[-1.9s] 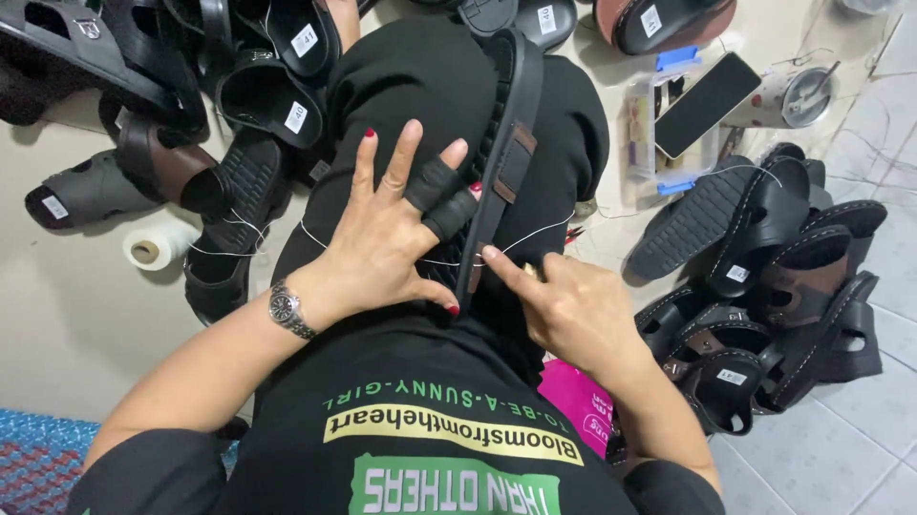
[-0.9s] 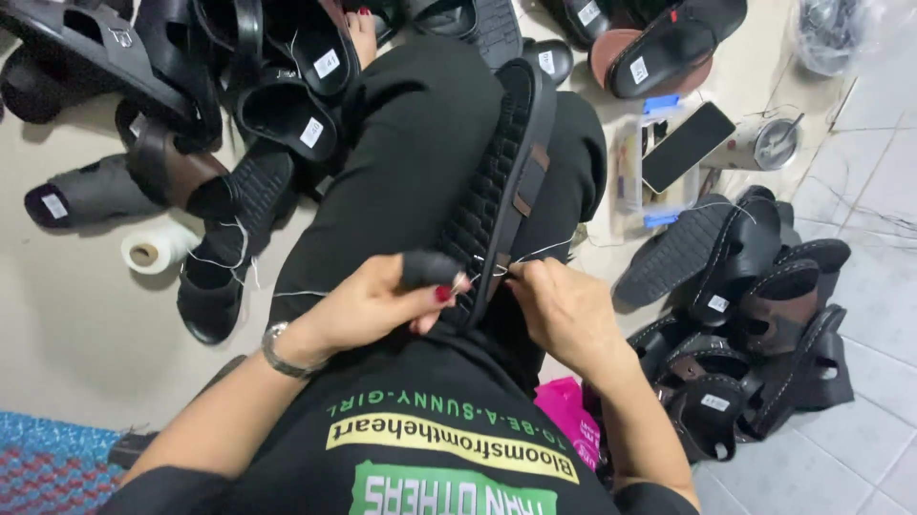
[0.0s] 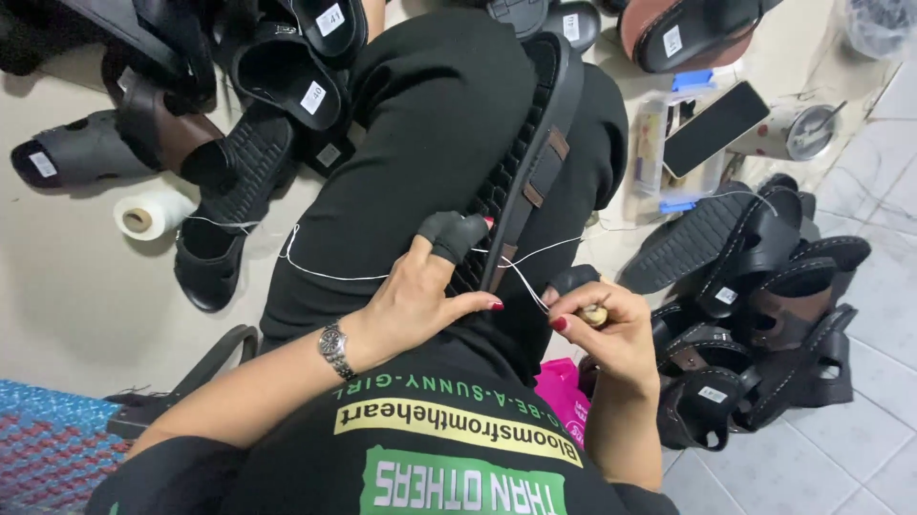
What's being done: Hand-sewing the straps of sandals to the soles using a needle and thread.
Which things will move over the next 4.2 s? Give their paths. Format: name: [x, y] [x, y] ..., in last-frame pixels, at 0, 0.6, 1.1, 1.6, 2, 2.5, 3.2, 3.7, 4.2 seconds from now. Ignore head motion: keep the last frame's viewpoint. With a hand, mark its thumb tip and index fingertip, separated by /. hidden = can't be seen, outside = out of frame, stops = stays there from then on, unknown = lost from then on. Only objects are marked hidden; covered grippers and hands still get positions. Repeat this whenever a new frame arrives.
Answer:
black sandal with brown-edged straps: [527, 164] [527, 168] [525, 193] [525, 193] [525, 193] [525, 193] [522, 213] [534, 203] [499, 204]
wooden-handled sewing awl: [587, 313] [565, 313] [565, 293] [844, 387] [569, 294] [582, 233] [511, 274] [520, 282] [529, 289]
length of white thread: [502, 260] [502, 265] [504, 257] [496, 265] [496, 277] [499, 253] [444, 262] [488, 273] [468, 284]
left hand: [501, 302]/[481, 218] [492, 294]/[477, 233] [459, 258]/[462, 214] [257, 173]/[236, 143] [451, 308]/[482, 281] [456, 299]/[427, 295] [462, 319]/[451, 275] [140, 134]/[90, 138] [437, 325]/[480, 210]
right hand: [545, 318]/[549, 306] [563, 321]/[571, 317] [572, 274]/[556, 264] [819, 336]/[839, 335] [555, 302]/[551, 300] [546, 226]/[592, 187] [493, 266]/[561, 201] [606, 305]/[607, 263] [522, 306]/[495, 269]

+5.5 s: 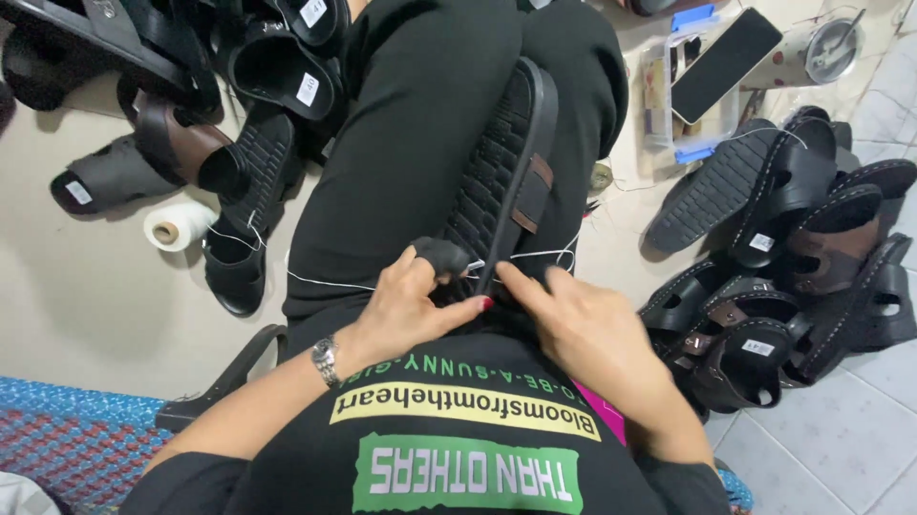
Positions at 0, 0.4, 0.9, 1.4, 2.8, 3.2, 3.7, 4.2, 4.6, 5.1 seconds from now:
black sandal with brown-edged straps: [509, 179] [503, 183] [508, 188] [551, 202] [551, 202] [496, 182] [487, 188] [487, 188] [495, 193] [500, 186]
wooden-handled sewing awl: hidden [570, 295] [565, 307] [549, 315] [577, 242] [508, 156] [517, 210] [525, 262] [520, 269] [495, 252]
length of white thread: [484, 263] [484, 267] [496, 276] [493, 284] [474, 258] [459, 252] [456, 257] [452, 262] [452, 269] [460, 258]
left hand: [481, 301]/[462, 263] [469, 309]/[453, 220] [490, 315]/[476, 217] [447, 279]/[448, 240] [400, 317]/[365, 336] [409, 321]/[357, 333] unknown
right hand: [551, 311]/[508, 268] [517, 307]/[525, 292] [542, 321]/[551, 320] [541, 281]/[537, 278] [532, 230]/[533, 237] [484, 153]/[545, 74] [583, 277]/[595, 231] [519, 274]/[483, 250] [520, 283]/[484, 247] [506, 273]/[506, 251]

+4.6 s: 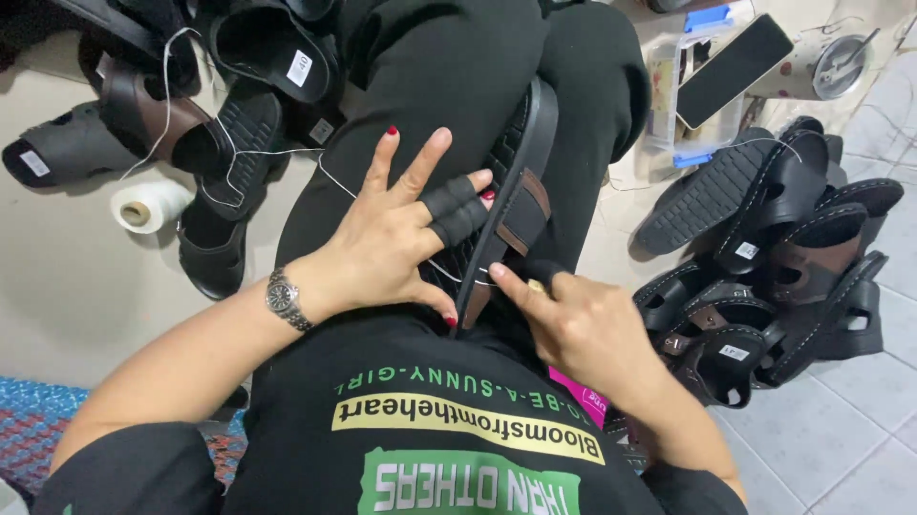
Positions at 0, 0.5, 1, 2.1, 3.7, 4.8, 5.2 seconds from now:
wooden-handled sewing awl: [533, 285] [506, 263] [547, 286] [580, 299] [811, 355] [658, 249] [558, 280]
length of white thread: [461, 279] [476, 274] [486, 270] [501, 272] [482, 267] [498, 267] [498, 273]
left hand: [447, 314]/[490, 198] [431, 298]/[442, 287] [499, 302]/[474, 256] [498, 316]/[485, 213] [226, 157]/[202, 121] [302, 236]/[263, 269] [459, 307]/[502, 185]
right hand: [531, 299]/[498, 260] [515, 286]/[518, 263] [549, 297]/[521, 269] [545, 288]/[547, 270] [848, 355]/[842, 354] [622, 250]/[632, 223] [546, 294]/[524, 255]

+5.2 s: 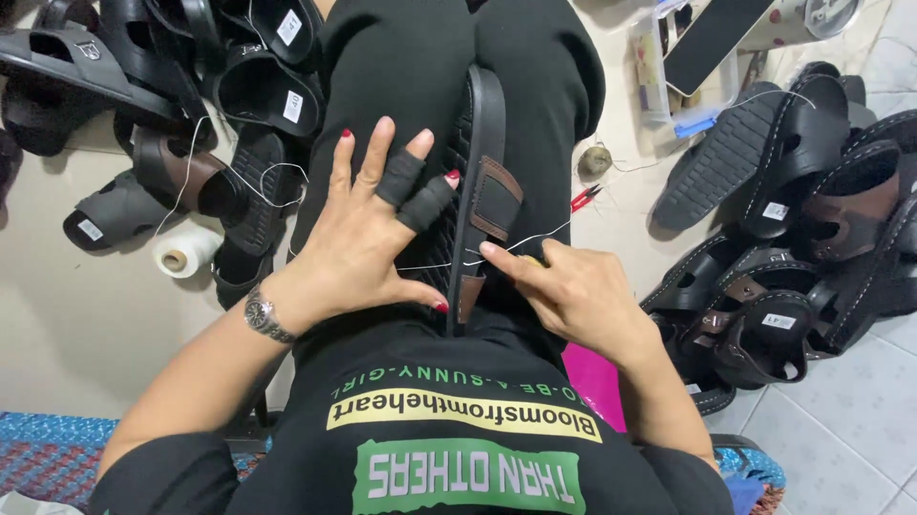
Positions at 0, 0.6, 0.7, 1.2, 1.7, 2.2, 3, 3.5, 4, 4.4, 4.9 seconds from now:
wooden-handled sewing awl: [527, 262] [474, 255] [474, 250] [471, 247] [536, 279] [515, 278] [556, 287] [583, 218] [525, 253] [502, 257] [474, 240]
length of white thread: [461, 263] [461, 263] [449, 262] [447, 252] [465, 250] [478, 247] [464, 253] [455, 252] stops
left hand: [437, 304]/[449, 180] [453, 300]/[444, 187] [432, 288]/[416, 243] [462, 285]/[439, 254] [467, 316]/[419, 256] [458, 290]/[428, 243] [422, 309]/[428, 303] [356, 316]/[327, 332] [432, 292]/[447, 165] [447, 294]/[458, 174] [404, 298]/[421, 286]
right hand: [521, 278]/[487, 243] [489, 275]/[468, 241] [488, 271]/[480, 246] [497, 261]/[476, 238] [499, 270]/[496, 263] [522, 273]/[508, 251] [513, 288]/[513, 280] [550, 207]/[571, 181] [527, 271]/[488, 233] [505, 276]/[469, 232] [493, 255]/[482, 233]

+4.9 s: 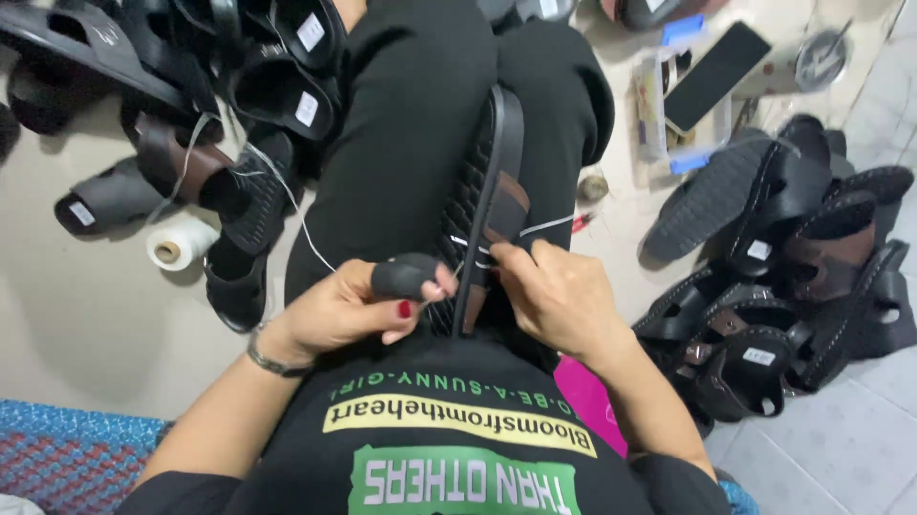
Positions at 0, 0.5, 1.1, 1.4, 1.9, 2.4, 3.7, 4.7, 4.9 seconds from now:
black sandal with brown-edged straps: [486, 209] [486, 213] [491, 205] [505, 205] [502, 211] [502, 211] [502, 211] [488, 210] [488, 206]
wooden-handled sewing awl: [487, 252] [532, 282] [555, 287] [527, 288] [498, 303] [882, 328] hidden [489, 244] [490, 243]
length of white thread: [467, 265] [472, 265] [486, 261] [491, 252] [488, 254] [478, 248] [466, 246] stops
left hand: [420, 303]/[438, 293] [481, 296]/[446, 243] [488, 306]/[465, 202] [470, 291]/[457, 204] [437, 262]/[431, 218] [219, 192]/[195, 166] [254, 228]/[225, 249] [459, 287]/[462, 188] [411, 282]/[419, 265]
right hand: [504, 267]/[495, 246] [553, 310]/[516, 264] [531, 300]/[536, 281] [547, 293]/[539, 276] [517, 278]/[508, 255] [849, 299]/[859, 287] [580, 255]/[578, 214] [504, 264]/[497, 230] [508, 266]/[497, 234]

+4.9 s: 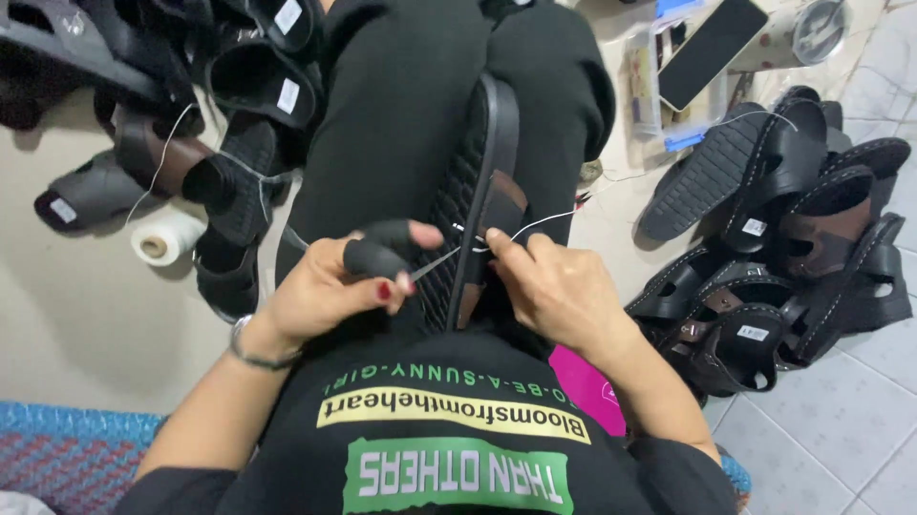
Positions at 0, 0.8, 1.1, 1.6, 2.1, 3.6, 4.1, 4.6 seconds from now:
wooden-handled sewing awl: [484, 240] [582, 295] [554, 295] [569, 283] [586, 270] [651, 205] [530, 237] [522, 225]
length of white thread: [461, 249] [467, 254] [494, 247] [475, 240] [478, 246] hidden [473, 214] [443, 225]
left hand: [402, 287]/[409, 268] [431, 282]/[397, 198] [469, 290]/[450, 203] [197, 176]/[163, 170] [437, 290]/[462, 269] unknown
right hand: [504, 263]/[491, 231] [545, 304]/[555, 263] [557, 285]/[541, 263] outside/[916, 300] [544, 276]/[540, 275] [624, 221]/[629, 193] [537, 250]/[497, 216] [524, 245]/[481, 203]

